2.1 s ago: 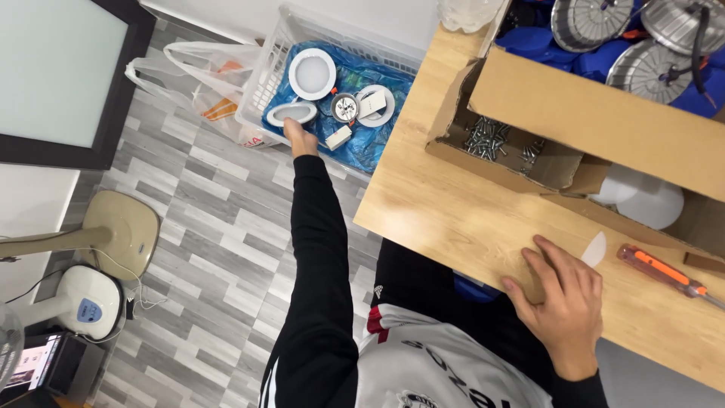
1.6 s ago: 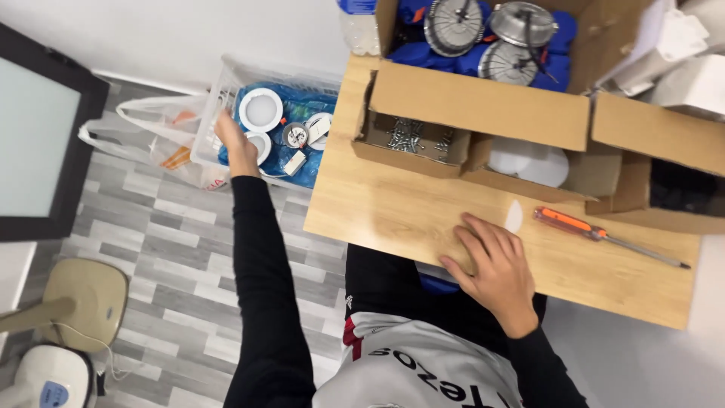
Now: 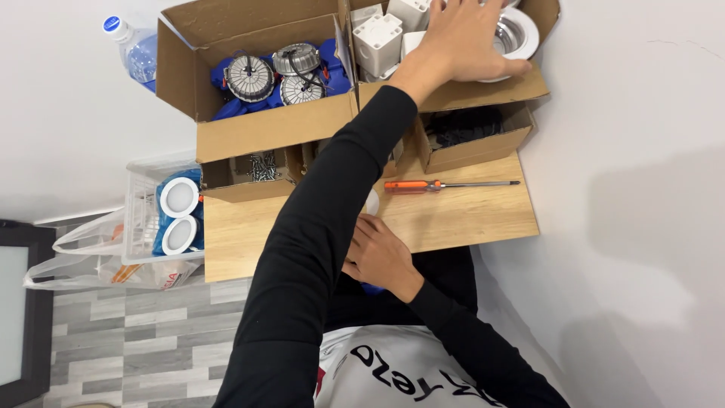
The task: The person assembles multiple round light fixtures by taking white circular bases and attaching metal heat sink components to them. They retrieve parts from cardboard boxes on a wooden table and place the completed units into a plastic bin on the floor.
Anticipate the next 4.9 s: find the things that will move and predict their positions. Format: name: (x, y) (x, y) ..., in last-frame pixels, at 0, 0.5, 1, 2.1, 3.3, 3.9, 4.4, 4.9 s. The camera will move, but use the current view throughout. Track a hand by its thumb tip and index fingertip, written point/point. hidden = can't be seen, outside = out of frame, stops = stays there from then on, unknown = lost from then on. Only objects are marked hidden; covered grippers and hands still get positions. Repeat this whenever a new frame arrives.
white circular base ring: (498, 43) (409, 139) (313, 241) (353, 229) (341, 229) (356, 224) (360, 225) (362, 226)
white diffuser disc: hidden hidden (321, 151) (321, 153) (358, 212) (357, 225) (361, 228) (363, 230)
right hand: (339, 254)/(339, 236) (338, 255)/(339, 237) (358, 184)/(355, 170) (312, 155)/(344, 159) (379, 215)/(381, 187) (396, 210)/(392, 196) (416, 203)/(408, 200) (417, 205)/(407, 201)

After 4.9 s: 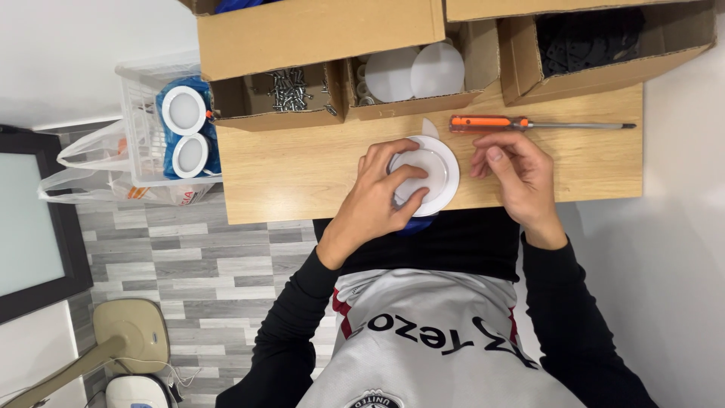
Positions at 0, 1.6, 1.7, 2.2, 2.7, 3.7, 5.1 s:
round finned metal heat sink: hidden hidden outside (432, 190) (421, 178) (416, 176) (428, 178)
right hand: (492, 148)/(477, 142) (480, 156)/(470, 150) (480, 156)/(471, 150) (483, 182)/(479, 131) (433, 173)/(435, 145) (430, 176)/(429, 154) (432, 180)/(437, 161)

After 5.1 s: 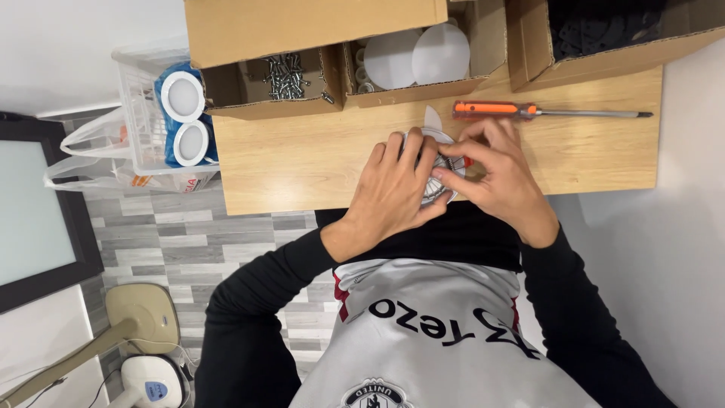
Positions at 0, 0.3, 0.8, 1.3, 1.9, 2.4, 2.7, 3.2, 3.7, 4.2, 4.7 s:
white circular base ring: (431, 167) (432, 168) (431, 172) (441, 182) (451, 218) (445, 207) (411, 208) (215, 199) (166, 129) (190, 140) (174, 138)
white diffuser disc: hidden hidden hidden hidden hidden hidden hidden (214, 198) (166, 129) (191, 140) (174, 137)
round finned metal heat sink: (431, 172) (433, 171) (434, 174) (431, 182) (434, 212) (427, 203) (397, 203) hidden hidden hidden hidden
left hand: (447, 193)/(430, 142) (447, 194)/(432, 143) (447, 191)/(436, 140) (455, 198)/(440, 148) (428, 222)/(446, 172) (432, 220)/(429, 164) (406, 242)/(396, 151) (173, 207)/(201, 168) (166, 141)/(161, 129) (191, 139)/(200, 145) (162, 134)/(183, 141)
right hand: (435, 174)/(440, 154) (435, 175)/(438, 150) (436, 173)/(443, 149) (492, 184)/(484, 145) (441, 278)/(469, 153) (452, 240)/(449, 137) (408, 253)/(440, 135) (416, 201)/(428, 136) (422, 176)/(436, 144) (417, 180)/(437, 149) (422, 178)/(434, 155)

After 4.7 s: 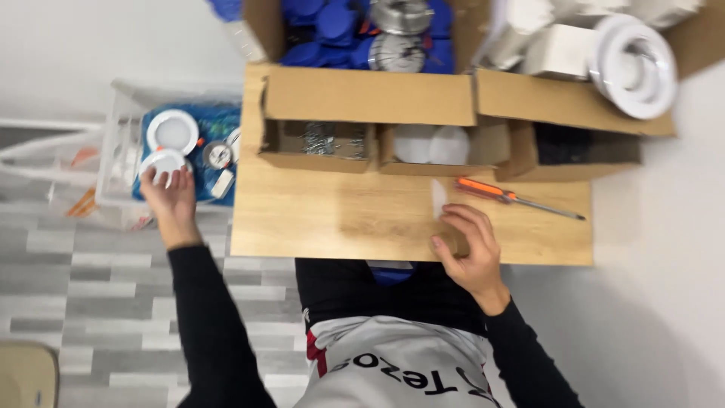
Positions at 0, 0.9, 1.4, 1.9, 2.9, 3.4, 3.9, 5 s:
white circular base ring: (638, 70) (648, 69) (550, 212) (440, 244) (441, 232) (441, 232) (441, 232) (428, 230)
white diffuser disc: (449, 146) (449, 146) (449, 146) (449, 146) (449, 146) (464, 151) (440, 184) (424, 230)
left hand: (153, 162)/(165, 173) (435, 275)/(436, 263) (470, 290)/(464, 261) (443, 278)/(440, 229) (489, 229)/(476, 162) (513, 173)/(464, 161) (470, 220)/(457, 167) (428, 259)/(431, 224)
right hand: (433, 234)/(445, 216) (627, 83)/(642, 67) (576, 210)/(611, 197) (441, 239)/(448, 212) (469, 227)/(473, 215) (469, 226)/(470, 220) (467, 227)/(469, 221) (463, 226)/(467, 219)

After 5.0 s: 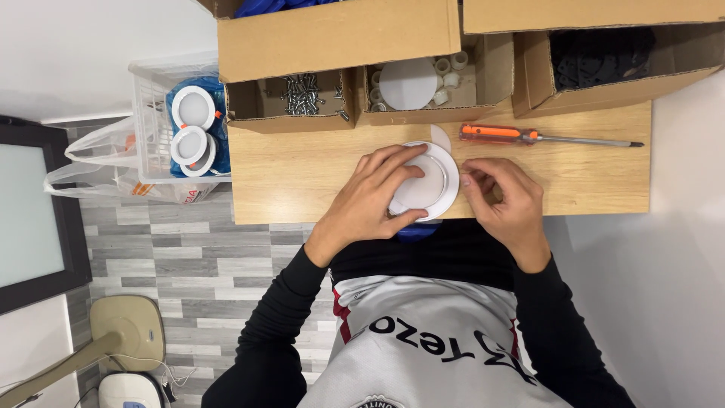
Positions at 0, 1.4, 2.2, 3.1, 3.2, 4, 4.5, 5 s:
round finned metal heat sink: outside outside outside (422, 178) stops
right hand: (463, 173)/(467, 164) (464, 175)/(466, 170) (467, 177)/(467, 170) (441, 181)/(442, 152) (435, 183)/(436, 154) (431, 185)/(430, 160) stops

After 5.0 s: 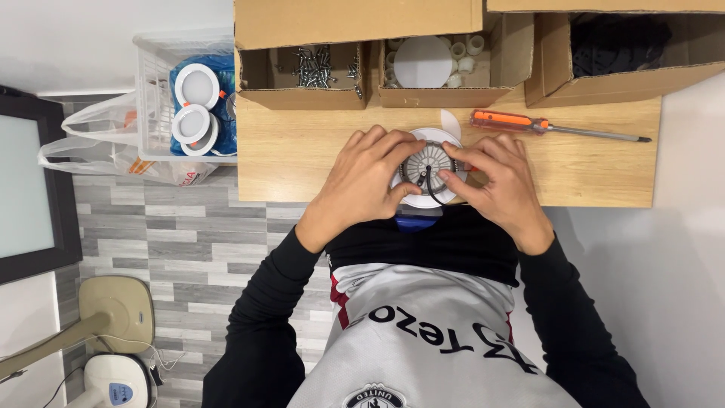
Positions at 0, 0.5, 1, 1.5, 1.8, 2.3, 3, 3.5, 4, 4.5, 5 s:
white circular base ring: (428, 168) (431, 165) (435, 166) (445, 174) (474, 198) (476, 206) (488, 220) (461, 192) (320, 187) (163, 116) (206, 89)
white diffuser disc: hidden hidden hidden hidden hidden hidden hidden hidden (321, 188) (164, 116) (206, 89)
round finned metal heat sink: (428, 167) (436, 168) (438, 170) (442, 178) (455, 195) (457, 204) (467, 221) (443, 188) hidden hidden hidden
left hand: (423, 191)/(422, 148) (442, 195)/(451, 140) (453, 189)/(457, 143) (459, 200)/(463, 149) (473, 217)/(470, 156) (459, 224)/(464, 166) (478, 252)/(478, 186) (467, 246)/(441, 147) (269, 194)/(299, 154) (147, 135)/(158, 122) (211, 94)/(214, 95)
right hand: (441, 174)/(444, 149) (443, 174)/(450, 152) (494, 147)/(487, 136) (515, 152)/(497, 142) (464, 259)/(501, 152) (465, 262)/(496, 159) (493, 247)/(485, 157) (478, 207)/(470, 133) (418, 207)/(427, 154) (396, 196)/(400, 177) (392, 195)/(398, 186)

